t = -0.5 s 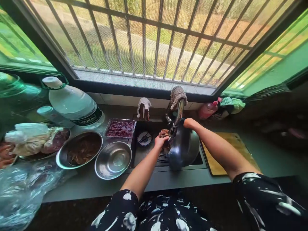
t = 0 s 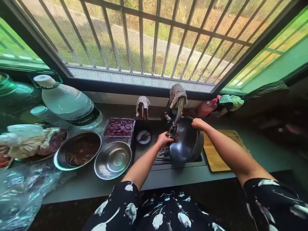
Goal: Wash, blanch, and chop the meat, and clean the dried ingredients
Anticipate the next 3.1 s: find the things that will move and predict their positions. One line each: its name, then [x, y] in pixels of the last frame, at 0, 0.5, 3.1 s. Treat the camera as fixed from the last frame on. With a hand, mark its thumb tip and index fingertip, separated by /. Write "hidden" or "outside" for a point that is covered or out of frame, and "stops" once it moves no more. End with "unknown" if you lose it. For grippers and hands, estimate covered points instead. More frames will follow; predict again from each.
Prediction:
large steel basin: [184, 144] [185, 143] [170, 131]
bunch of dried squid: [169, 139] [165, 130] [173, 142]
left hand: [173, 140]/[172, 135] [168, 132]/[163, 128] [171, 136]/[171, 136]

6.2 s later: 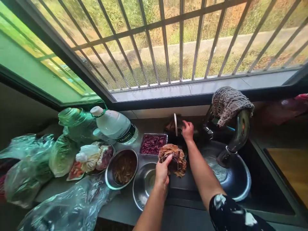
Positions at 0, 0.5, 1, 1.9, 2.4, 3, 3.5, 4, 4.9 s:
bunch of dried squid: [173, 159] [175, 163] [185, 175] [189, 182] [190, 181] [190, 183] [191, 181] [190, 175] [191, 182]
whitish dishcloth: [177, 127] [167, 122] [157, 117] [154, 140] [154, 135] [141, 159] [148, 130] [167, 131] [164, 137]
left hand: [172, 156]/[169, 152] [181, 169]/[177, 160] [188, 176]/[184, 164] [193, 182]/[188, 170] [194, 183]/[189, 171] [194, 185]/[188, 171] [194, 180]/[188, 170] [193, 173]/[187, 166] [193, 180]/[188, 171]
right hand: [184, 128]/[182, 122] [175, 115]/[176, 113] [167, 94]/[170, 97] [163, 117]/[171, 111] [181, 111]/[180, 113] [158, 125]/[162, 122] [179, 117]/[178, 117] [172, 119]/[176, 112] [166, 103]/[163, 101]

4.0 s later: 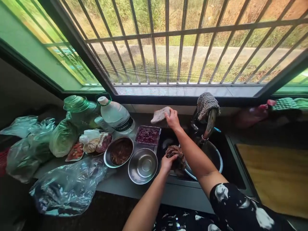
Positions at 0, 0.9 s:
right hand: [166, 113]/[169, 109] [162, 100]/[160, 98]

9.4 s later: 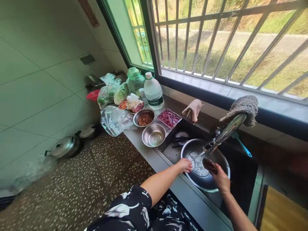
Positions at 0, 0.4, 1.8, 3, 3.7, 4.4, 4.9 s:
bunch of dried squid: [210, 166] [203, 179] [166, 148] [176, 149] stops
small steel bowl: [154, 135] [154, 135] [186, 154] [193, 162] stops
left hand: [192, 163]/[191, 163] [204, 169]/[211, 178] [160, 150]/[166, 140] [175, 151]/[177, 146] stops
right hand: [211, 169]/[213, 163] [209, 185]/[205, 179] [189, 163]/[187, 166] [198, 174]/[198, 175] [197, 173]/[198, 175] stops

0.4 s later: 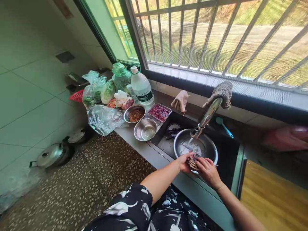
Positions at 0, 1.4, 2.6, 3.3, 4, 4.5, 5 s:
bunch of dried squid: [193, 162] [155, 138] [166, 138] stops
small steel bowl: [145, 129] [177, 142] [183, 149] [183, 150] [182, 150] [182, 149] [184, 146]
left hand: [193, 153]/[199, 161] [149, 140]/[155, 131] [165, 140]/[166, 135] stops
right hand: [198, 167]/[194, 162] [181, 151]/[179, 154] [189, 159]/[189, 159] [188, 159]/[188, 161] [187, 160]/[189, 159] [187, 158]/[189, 159] [188, 156]/[189, 157]

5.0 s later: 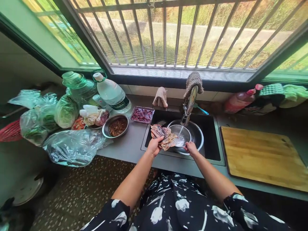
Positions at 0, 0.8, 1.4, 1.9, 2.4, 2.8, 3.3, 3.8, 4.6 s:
large steel basin: [186, 137] [186, 137] [186, 137] [186, 137] [186, 137] [186, 137] [184, 136] [182, 136] [160, 142]
bunch of dried squid: [164, 137] [164, 137] [162, 138] [162, 138] [155, 138] [133, 145] [124, 149] [125, 149] [119, 147]
small steel bowl: [180, 136] [180, 136] [179, 136] [179, 136] [158, 140] [142, 143] [130, 146] stops
left hand: [165, 137]/[163, 132] [165, 138]/[163, 132] [164, 139]/[163, 133] [165, 139]/[164, 134] [155, 141]/[152, 132] [132, 148]/[130, 141] [123, 152]/[123, 146] [125, 155]/[124, 148] [113, 152]/[115, 143]

